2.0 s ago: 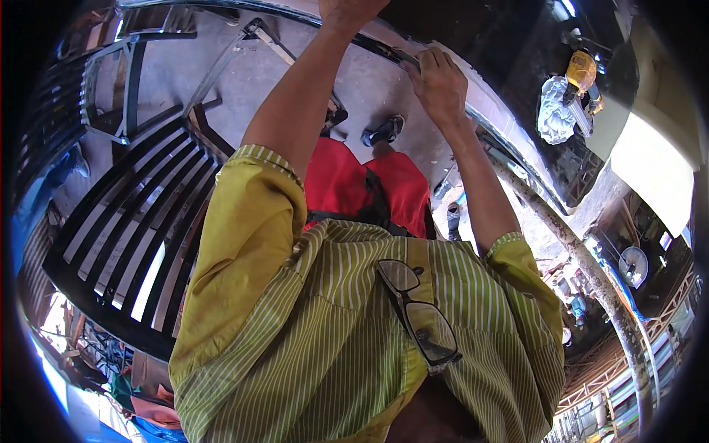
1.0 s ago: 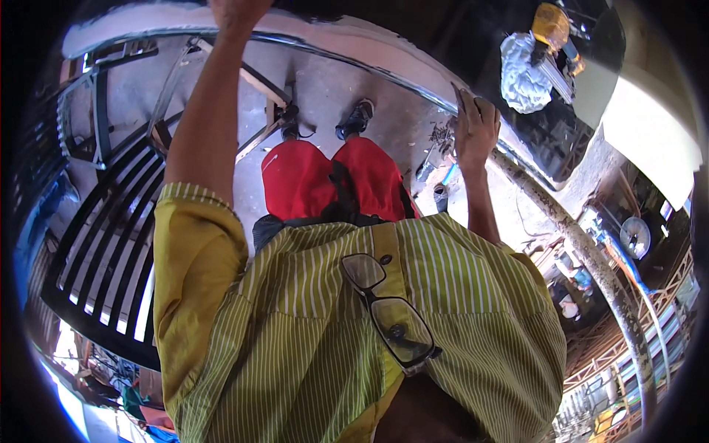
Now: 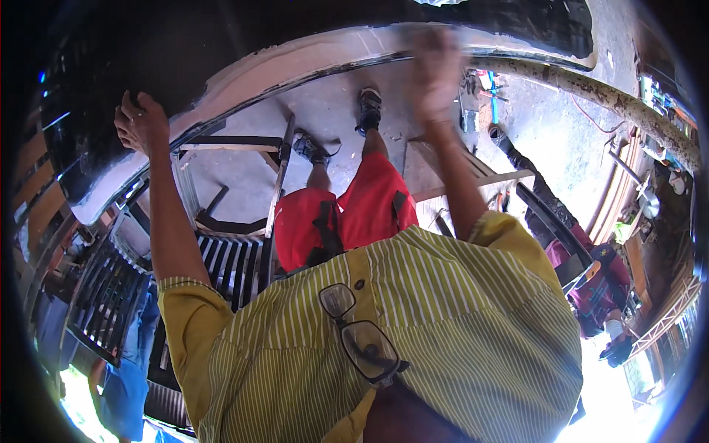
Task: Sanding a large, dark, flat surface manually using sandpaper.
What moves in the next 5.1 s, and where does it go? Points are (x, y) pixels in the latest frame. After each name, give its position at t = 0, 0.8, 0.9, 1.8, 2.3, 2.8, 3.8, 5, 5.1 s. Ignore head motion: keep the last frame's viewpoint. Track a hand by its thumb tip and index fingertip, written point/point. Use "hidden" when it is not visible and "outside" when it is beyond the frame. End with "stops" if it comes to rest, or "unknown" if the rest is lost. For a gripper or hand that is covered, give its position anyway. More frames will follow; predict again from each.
dark sandpaper sanding block: (423, 40) (244, 92) (348, 55) (255, 77) (400, 53) (231, 74) (468, 35) (365, 51) (464, 36)
left hand: (141, 92)/(125, 89) (123, 156)/(113, 154) (125, 153)/(115, 154) (126, 140)/(113, 151) (133, 133)/(116, 144) (172, 129)/(150, 143) (184, 123)/(162, 134) (151, 118)/(132, 148) (168, 90)/(136, 111)
right hand: (399, 66)/(395, 40) (269, 104)/(250, 88) (350, 76)/(333, 54) (266, 97)/(257, 72) (395, 86)/(382, 53) (262, 89)/(238, 84) (474, 47)/(455, 30) (382, 81)/(368, 56) (458, 60)/(454, 35)

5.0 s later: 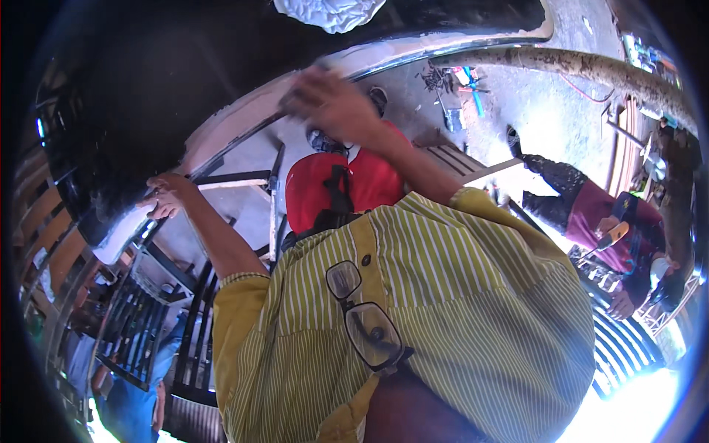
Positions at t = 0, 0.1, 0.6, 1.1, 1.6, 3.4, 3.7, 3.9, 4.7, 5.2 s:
dark sandpaper sanding block: (305, 89) (396, 47) (353, 65) (416, 55) (440, 50) (446, 36) (509, 35) (529, 36) (535, 8) (535, 9)
left hand: (150, 174)/(139, 199) (158, 152)/(136, 171) (268, 43)/(242, 28) (267, 43)/(238, 32) unknown
right hand: (327, 111)/(307, 93) (396, 71)/(384, 49) (377, 88)/(360, 66) (429, 72)/(426, 48) (443, 70)/(444, 43) (468, 54)/(464, 32) (493, 49)/(493, 29) (521, 42)/(528, 31) (532, 16)/(535, 3) (530, 20)/(531, 6)

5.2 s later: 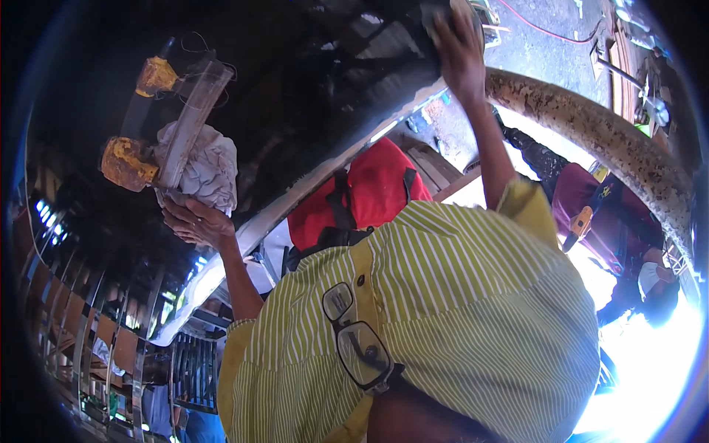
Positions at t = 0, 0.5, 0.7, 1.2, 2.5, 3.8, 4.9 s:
dark sandpaper sanding block: (443, 20) (440, 22) (442, 21) (454, 140) (442, 161) (435, 175) (464, 126)
right hand: (439, 41)/(435, 19) (437, 36)/(435, 13) (435, 33)/(432, 9) (458, 152)/(458, 143) (451, 161)/(446, 160) (442, 172)/(438, 171) (478, 122)/(474, 123)

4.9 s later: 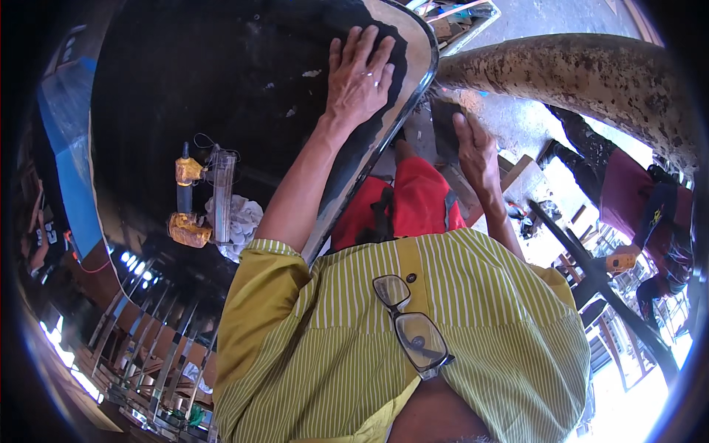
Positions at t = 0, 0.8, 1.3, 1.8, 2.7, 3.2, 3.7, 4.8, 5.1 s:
dark sandpaper sanding block: (448, 128) (391, 49) (378, 16) (398, 26) (390, 25) (400, 36) (398, 10) (407, 35) (379, 46)
left hand: (387, 66)/(388, 42) (265, 61)/(251, 44) (257, 58)/(243, 44) (256, 58)/(243, 43) (267, 55)/(246, 39) (267, 57)/(248, 42) (266, 57)/(246, 41) (262, 56)/(245, 42) (260, 62)/(242, 46)
right hand: (458, 120)/(460, 120) (382, 57)/(376, 32) (386, 39)/(378, 20) (398, 40)/(385, 18) (399, 43)/(381, 21) (399, 44)/(384, 22) (407, 44)/(399, 18) (411, 54)/(400, 34) (403, 68)/(392, 40)

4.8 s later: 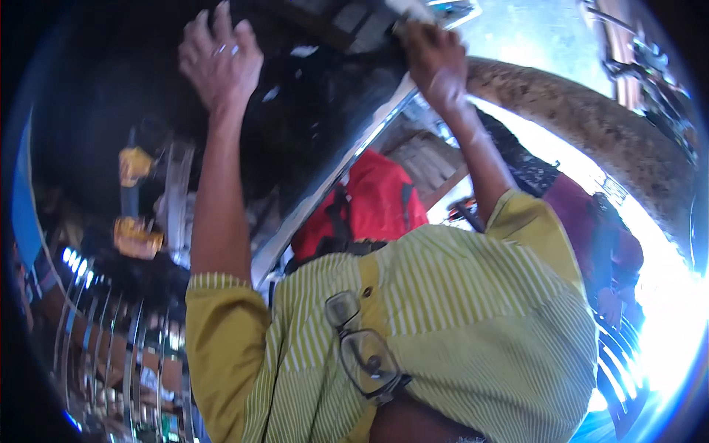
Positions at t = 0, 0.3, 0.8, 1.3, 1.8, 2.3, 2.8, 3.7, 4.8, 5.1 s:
dark sandpaper sanding block: (412, 29) (381, 34) (398, 46) (378, 35) (359, 7) (357, 16) (386, 42) outside outside outside
right hand: (410, 49)/(405, 26) (401, 63)/(399, 31) (391, 60)/(383, 31) (386, 57)/(374, 25) (376, 46)/(371, 13) (376, 57)/(368, 28) (381, 60)/(362, 33) (389, 29)/(372, 5) (391, 33)/(376, 10) (394, 28)/(382, 6)

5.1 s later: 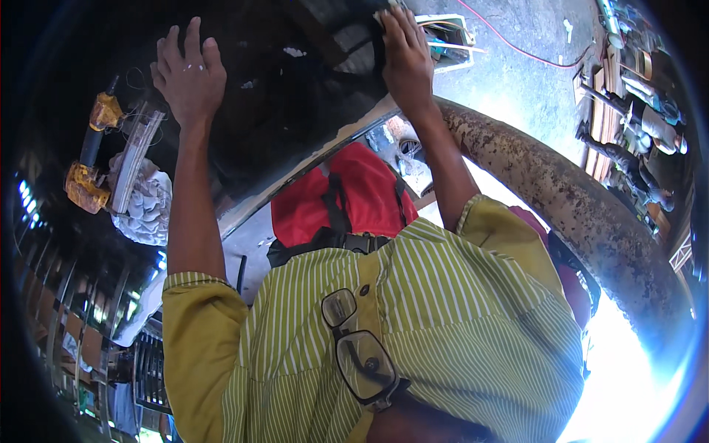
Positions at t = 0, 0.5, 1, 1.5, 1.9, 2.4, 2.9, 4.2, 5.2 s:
dark sandpaper sanding block: (389, 18) (387, 34) (382, 62) (379, 41) (374, 26) (373, 12) (396, 154) (406, 161) (355, 155)
left hand: (213, 41)/(200, 17) (210, 40)/(196, 17) (207, 44)/(195, 20) (210, 43)/(195, 20) (213, 41)/(198, 19) (212, 41)/(197, 16) (261, 37)/(244, 8) (390, 139)/(395, 117) (238, 222)/(224, 213)
right hand: (391, 53)/(389, 30) (387, 63)/(385, 40) (381, 73)/(374, 45) (375, 56)/(369, 30) (377, 51)/(372, 26) (374, 38)/(369, 14) (410, 151)/(408, 133) (430, 154)/(419, 141) (360, 146)/(360, 132)

